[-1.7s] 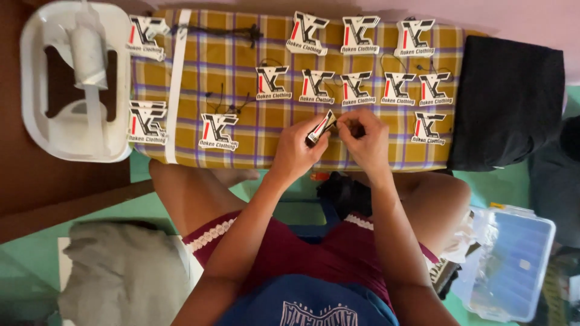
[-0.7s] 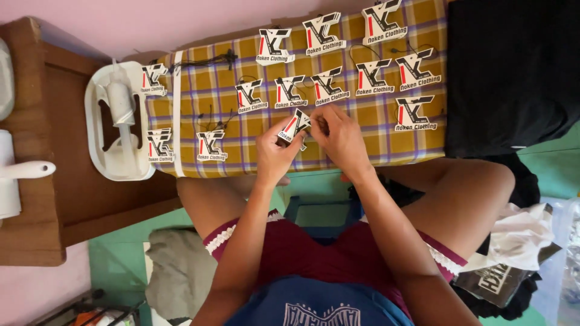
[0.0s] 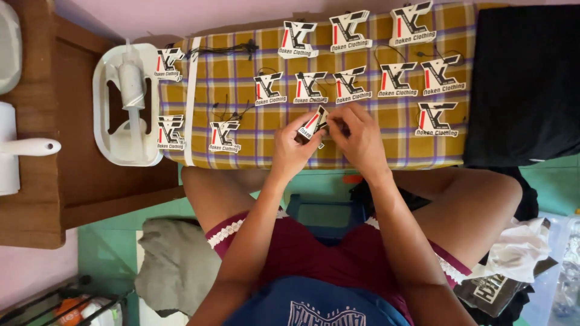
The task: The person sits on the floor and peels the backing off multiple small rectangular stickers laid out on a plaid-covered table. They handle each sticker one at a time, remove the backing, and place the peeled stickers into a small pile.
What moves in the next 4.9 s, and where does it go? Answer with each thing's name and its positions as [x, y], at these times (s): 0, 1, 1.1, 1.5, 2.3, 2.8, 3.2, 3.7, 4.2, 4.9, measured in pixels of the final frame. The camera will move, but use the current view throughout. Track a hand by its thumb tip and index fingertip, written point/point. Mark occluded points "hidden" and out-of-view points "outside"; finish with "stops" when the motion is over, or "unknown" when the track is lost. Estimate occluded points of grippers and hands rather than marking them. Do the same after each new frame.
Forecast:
white logo tag with black string: [313, 125] [309, 128] [305, 126] [303, 127] [292, 123] [287, 121] [277, 153] [207, 147] [209, 133] [217, 133]
left hand: [325, 134]/[319, 115] [302, 132]/[300, 125] [299, 127]/[297, 122] [298, 123]/[298, 120] [282, 116]/[285, 113] [274, 113]/[277, 111] [260, 155]/[248, 140] [199, 150]/[192, 151] [203, 145]/[203, 147] [231, 154]/[236, 162]
right hand: [329, 121]/[329, 118] [316, 137]/[324, 130] [318, 136]/[323, 131] [324, 133]/[324, 131] [328, 138]/[326, 135] [320, 137]/[323, 136] [314, 138]/[317, 137] [210, 107]/[210, 105] [204, 100]/[203, 90] [301, 107]/[306, 96]

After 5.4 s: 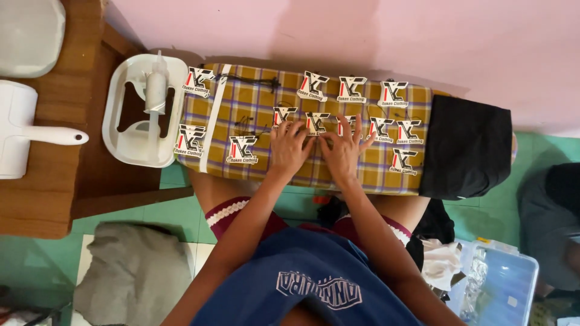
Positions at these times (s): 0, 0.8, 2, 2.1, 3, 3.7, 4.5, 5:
white logo tag with black string: [316, 123] [314, 129] [312, 140] [313, 141] [308, 145] [295, 147] [270, 148] [238, 161]
left hand: [314, 138]/[309, 132] [317, 139]/[309, 120] [311, 142]/[309, 129] [311, 143]/[309, 130] [306, 146]/[312, 128] [292, 143]/[290, 122] [267, 145]/[264, 134] [232, 163]/[227, 163]
right hand: [321, 137]/[324, 139] [333, 136]/[326, 129] [315, 138]/[316, 137] [316, 138]/[317, 137] [316, 148]/[313, 139] [307, 157]/[309, 152] [313, 148]/[314, 143] [248, 133]/[249, 129]

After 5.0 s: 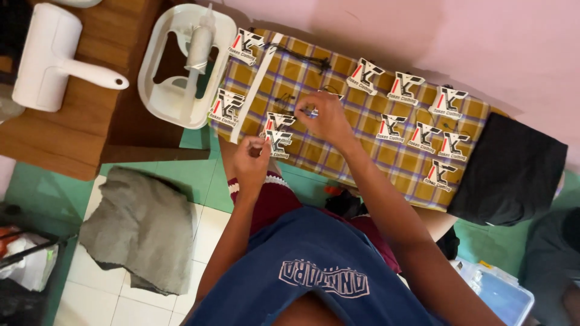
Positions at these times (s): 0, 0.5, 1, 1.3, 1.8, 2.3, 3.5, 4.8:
white logo tag with black string: [277, 143] [276, 128] stops
white logo tag with black string: [333, 95] [333, 95] [333, 95] [333, 95] [328, 106] [334, 107] [363, 136] [360, 143]
left hand: [270, 143]/[265, 143] [271, 131]/[263, 131] [276, 127]/[268, 133] [313, 123]/[305, 126] [307, 116]/[313, 104] [317, 112]/[319, 104] [360, 138]/[360, 125] [365, 145]/[373, 131]
right hand: [294, 116]/[296, 112] [292, 103]/[295, 100] [333, 95]/[330, 92] [332, 96]/[331, 92] [321, 112]/[324, 110] [349, 112]/[354, 105] [376, 139]/[375, 138] [365, 139]/[367, 140]

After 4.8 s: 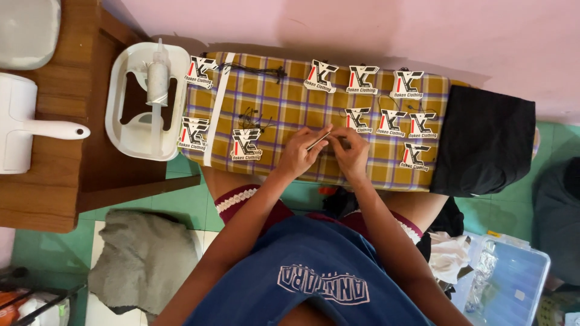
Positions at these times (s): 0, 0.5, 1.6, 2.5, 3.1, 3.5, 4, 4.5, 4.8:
white logo tag with black string: [318, 140] [314, 134] [306, 133] [240, 149] [237, 154] [242, 147] [250, 144] stops
left hand: [326, 141]/[330, 126] [324, 135]/[312, 131] [304, 125]/[308, 129] [237, 150]/[236, 147] [234, 156]/[234, 157] [233, 155]/[235, 165] [248, 151]/[238, 164] [351, 129]/[348, 112] [359, 119]/[354, 108]
right hand: [326, 135]/[328, 135] [324, 139]/[327, 132] [338, 145]/[338, 147] [269, 130]/[258, 128] [251, 143]/[248, 143] [244, 121]/[243, 116] [313, 131]/[310, 124] [368, 120]/[369, 118] [367, 121]/[371, 119]

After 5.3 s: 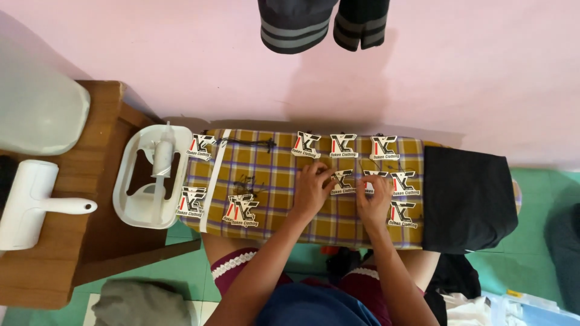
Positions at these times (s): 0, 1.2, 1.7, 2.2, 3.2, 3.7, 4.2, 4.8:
white logo tag with black string: [342, 182] [332, 184] [331, 183] [332, 186] [331, 188] [331, 190] [330, 184] [337, 183]
left hand: [337, 181]/[334, 172] [331, 185]/[332, 173] [327, 183]/[329, 173] [331, 185]/[333, 175] [333, 185]/[334, 176] [332, 187]/[328, 181] [325, 178]/[323, 176] [310, 173]/[312, 179]
right hand: [361, 182]/[361, 183] [338, 178]/[337, 176] [338, 179]/[338, 179] [338, 180]/[338, 180] [340, 182]/[339, 180] [332, 183]/[329, 180] [327, 192]/[328, 180] [341, 190]/[339, 181]

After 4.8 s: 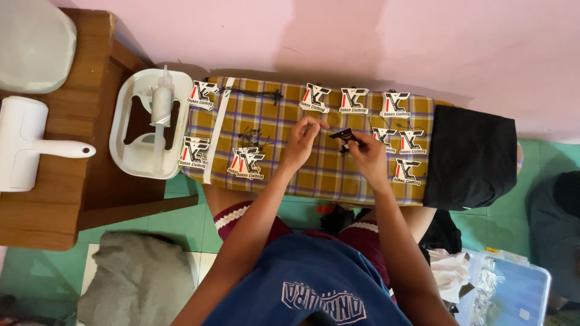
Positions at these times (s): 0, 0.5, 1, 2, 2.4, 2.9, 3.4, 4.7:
white logo tag with black string: [344, 138] [342, 152] [332, 165] [318, 160] [318, 163] [310, 159] [271, 158] [247, 161]
left hand: [320, 125]/[322, 131] [319, 138]/[327, 117] [334, 161]/[336, 154] [309, 149]/[305, 163] [300, 148]/[291, 162] [281, 155]/[273, 164] [243, 138]/[249, 134] [350, 148]/[353, 144]
right hand: [349, 144]/[348, 135] [345, 157]/[344, 147] [333, 166]/[334, 154] [322, 163]/[323, 149] [322, 164]/[321, 152] [317, 153]/[310, 144] [271, 164]/[265, 155] [384, 141]/[381, 137]

